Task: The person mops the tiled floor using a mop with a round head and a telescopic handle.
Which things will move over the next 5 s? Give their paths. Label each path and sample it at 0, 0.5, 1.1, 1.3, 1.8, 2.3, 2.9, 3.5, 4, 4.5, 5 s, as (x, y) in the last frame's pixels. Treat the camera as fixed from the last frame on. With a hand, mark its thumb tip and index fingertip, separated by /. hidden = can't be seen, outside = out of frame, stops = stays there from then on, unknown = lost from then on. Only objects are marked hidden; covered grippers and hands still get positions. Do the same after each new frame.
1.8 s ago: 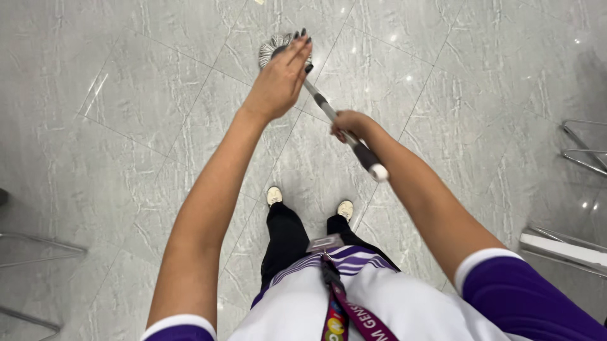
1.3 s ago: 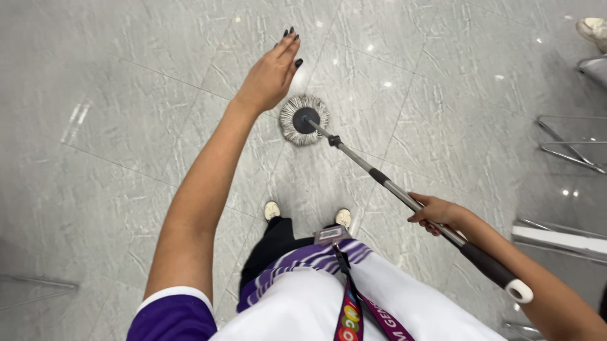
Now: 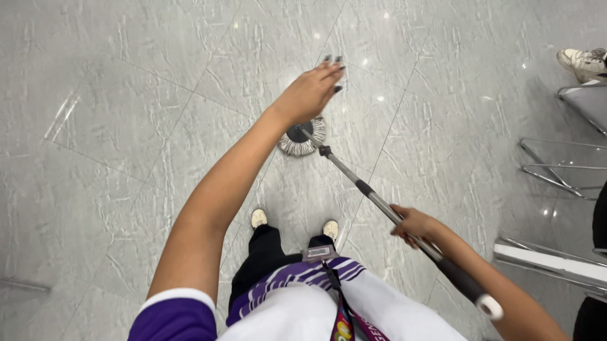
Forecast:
round-head mop with telescopic handle: (364, 188) (323, 150) (361, 190) (345, 160) (343, 172) (339, 160) (357, 179) (319, 122) (365, 190) (337, 134) (350, 177)
left hand: (335, 87)/(342, 69) (293, 102)/(295, 86) (331, 91)/(336, 69) (300, 103)/(306, 80) (235, 86)/(228, 64) (231, 88)/(226, 67) (243, 88)/(242, 70) (229, 94)/(221, 73) (236, 84)/(231, 65) (243, 96)/(239, 77) (243, 83)/(238, 62)
right hand: (394, 232)/(391, 205) (337, 187)/(336, 169) (387, 236)/(387, 208) (371, 195)/(366, 174) (369, 212)/(365, 190) (364, 192)/(362, 172) (382, 218)/(383, 209) (339, 152)/(337, 152) (394, 238)/(392, 229) (363, 168)/(359, 164) (384, 217)/(379, 198)

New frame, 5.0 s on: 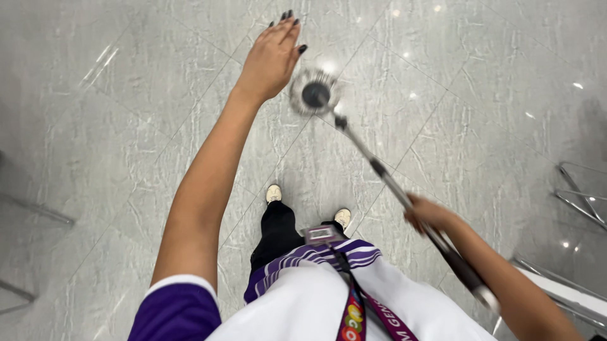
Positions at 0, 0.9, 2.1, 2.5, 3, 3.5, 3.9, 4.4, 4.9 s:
round-head mop with telescopic handle: (378, 168) (339, 101) (370, 134) (395, 162) (366, 103) (390, 168) (336, 98) (380, 153) (312, 79)
left hand: (296, 49)/(295, 25) (188, 64)/(182, 34) (266, 55)/(270, 29) (317, 53)/(322, 21) (264, 73)/(259, 44) (298, 71)/(300, 41) (262, 79)/(259, 47) (283, 62)/(282, 31) (224, 75)/(222, 49)
right hand: (406, 213)/(404, 194) (361, 136)/(361, 133) (379, 172)/(381, 169) (412, 209)/(415, 193) (371, 140)/(373, 132) (421, 217)/(421, 193) (348, 136)/(350, 128) (419, 204)/(422, 176) (328, 118)/(330, 106)

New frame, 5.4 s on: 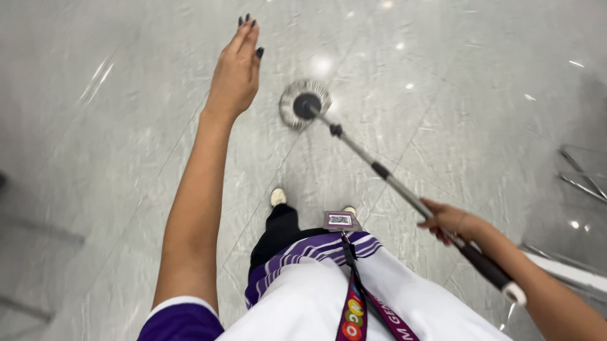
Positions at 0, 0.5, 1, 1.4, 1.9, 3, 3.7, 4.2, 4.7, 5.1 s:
round-head mop with telescopic handle: (380, 170) (324, 97) (372, 136) (374, 124) (353, 105) (409, 32) (411, 9) (389, 18) (377, 9) (373, 38)
left hand: (254, 54)/(255, 26) (220, 83)/(219, 55) (252, 72)/(252, 44) (282, 54)/(285, 31) (251, 33)/(259, 10) outside outside outside outside outside
right hand: (419, 228)/(420, 198) (343, 132)/(345, 125) (403, 181)/(404, 163) (404, 168)/(401, 153) (368, 147)/(370, 140) (427, 68)/(427, 70) (428, 47)/(428, 45) (407, 60)/(404, 50) (402, 44)/(399, 34) (394, 78)/(389, 70)

